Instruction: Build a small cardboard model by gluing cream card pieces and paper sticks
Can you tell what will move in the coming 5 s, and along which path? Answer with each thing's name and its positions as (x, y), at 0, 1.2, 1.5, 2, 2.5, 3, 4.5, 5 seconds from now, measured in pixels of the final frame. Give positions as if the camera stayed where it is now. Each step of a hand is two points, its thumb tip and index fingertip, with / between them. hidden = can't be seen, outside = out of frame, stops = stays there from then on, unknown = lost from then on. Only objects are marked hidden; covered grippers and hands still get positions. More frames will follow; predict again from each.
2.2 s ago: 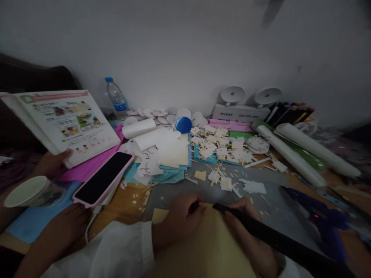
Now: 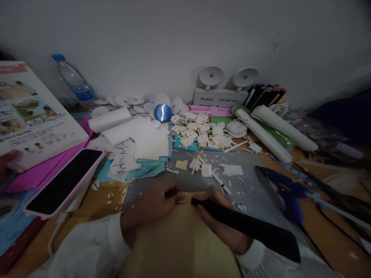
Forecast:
black craft knife: (246, 225) (246, 237) (249, 222) (242, 221) (241, 221) (240, 223) (246, 215) (243, 215)
right hand: (198, 206)/(205, 207) (203, 216)/(198, 218) (207, 209)/(203, 205) (202, 211)/(197, 210) (200, 211)/(196, 210) (199, 211)/(195, 208) (201, 192)/(205, 193) (200, 192)/(203, 193)

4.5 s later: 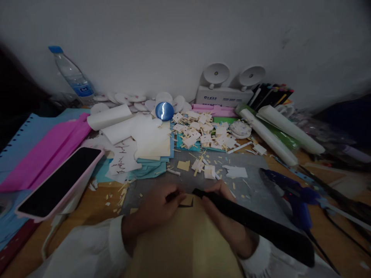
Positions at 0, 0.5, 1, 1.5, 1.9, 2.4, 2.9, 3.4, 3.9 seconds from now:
black craft knife: (254, 222) (251, 221) (253, 222) (273, 218) (327, 257) (289, 249) (245, 232) (237, 236) (238, 240)
small cream card piece: (187, 200) (186, 199) (186, 196) (186, 193) (184, 202) (180, 211) (187, 205) (188, 208) (190, 209)
left hand: (184, 195)/(185, 199) (183, 193)/(183, 199) (185, 192)/(184, 197) (184, 194)/(187, 189) (183, 203)/(188, 198) (183, 212)/(178, 206) (187, 201)/(187, 200) (190, 203)/(194, 198) (190, 204)/(194, 202)
right hand: (205, 195)/(209, 196) (203, 196)/(207, 196) (205, 196)/(209, 195) (222, 187)/(224, 182) (257, 204)/(253, 188) (227, 205)/(223, 191) (202, 200)/(203, 186) (200, 206)/(200, 191) (201, 202)/(201, 191)

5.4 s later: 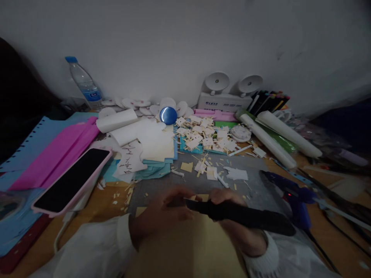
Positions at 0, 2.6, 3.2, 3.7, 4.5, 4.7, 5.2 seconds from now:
black craft knife: (241, 215) (239, 213) (295, 201) (262, 163) (210, 164) (208, 163) (224, 163)
small cream card piece: (192, 208) (191, 209) (185, 203) (181, 199) (185, 203) (186, 205) (183, 196)
left hand: (194, 218)/(193, 200) (194, 223)/(192, 202) (192, 215)/(190, 197) (190, 206)/(185, 193) (193, 214)/(190, 198) (193, 216)/(190, 201) (190, 205)/(185, 192)
right hand: (222, 221)/(215, 203) (227, 225)/(215, 205) (247, 182)/(245, 171) (241, 175)/(246, 172) (218, 170)/(212, 163) (217, 170)/(209, 162) (230, 175)/(221, 163)

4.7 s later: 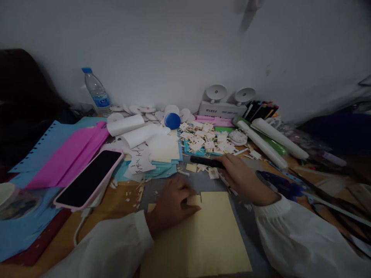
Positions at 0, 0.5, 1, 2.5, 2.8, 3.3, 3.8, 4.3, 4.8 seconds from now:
black craft knife: (212, 163) (227, 162) (247, 160) (241, 172) stops
small cream card piece: (194, 200) (191, 192) (193, 196) stops
small cream card piece: (191, 168) (191, 168) (191, 168) (191, 168) (191, 168) (191, 168) (191, 168) (190, 167) (186, 174)
left hand: (201, 209)/(197, 196) (197, 200)/(192, 189) (196, 204)/(193, 191) outside (192, 229)/(176, 257) (186, 204)/(189, 194) (191, 197)/(191, 198) (183, 179)/(188, 176) (184, 178)/(185, 176)
right hand: (220, 168)/(212, 161) (233, 171)/(224, 161) (244, 168)/(244, 161) outside (275, 240)/(279, 253) (228, 192)/(228, 197) (214, 204)/(207, 197) (193, 170)/(192, 166) (188, 177)/(187, 177)

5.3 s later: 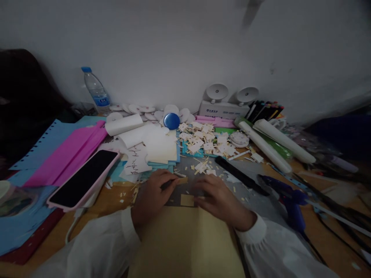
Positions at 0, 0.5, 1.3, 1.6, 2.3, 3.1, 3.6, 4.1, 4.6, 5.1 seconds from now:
small cream card piece: (187, 200) (185, 199) (189, 197) (191, 192) (189, 197) (184, 187) stops
card model with paper stick legs: (201, 167) (201, 167) (201, 167) (201, 167) (201, 167) (201, 167) (201, 167) (200, 167) (195, 165) (195, 223)
small white-edged card square: (211, 175) (211, 175) (211, 175) (211, 175) (211, 175) (211, 175) (210, 175) (207, 175) (201, 175) (201, 176)
left hand: (177, 180)/(179, 181) (174, 180)/(177, 175) (184, 192)/(183, 196) (172, 181)/(182, 176) (190, 202)/(192, 190) (187, 195)/(185, 185) (177, 181)/(181, 175) (201, 174)/(198, 169) (192, 170)/(199, 157) (187, 228)/(197, 213)
right hand: (195, 197)/(192, 189) (192, 203)/(188, 198) (194, 198)/(193, 198) (199, 193)/(196, 193) (197, 194)/(196, 195) (215, 178)/(217, 188) (214, 179)/(216, 173) (211, 180)/(211, 173) (209, 181)/(210, 176) (208, 182)/(205, 178)

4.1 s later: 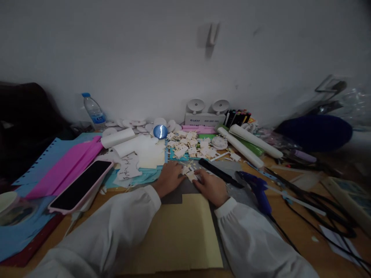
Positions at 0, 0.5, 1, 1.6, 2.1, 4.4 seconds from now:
card model with paper stick legs: (185, 169) (177, 166) (177, 215) (179, 215) (170, 174) (166, 170)
left hand: (185, 176)/(184, 171) (175, 171)/(179, 159) (170, 220)/(178, 205) (173, 220)/(175, 208) (163, 177)/(163, 170) unknown
right hand: (195, 180)/(195, 174) (193, 181)/(195, 177) (191, 182)/(190, 179) (191, 184)/(193, 187) (190, 194)/(189, 196) (230, 198)/(228, 198)

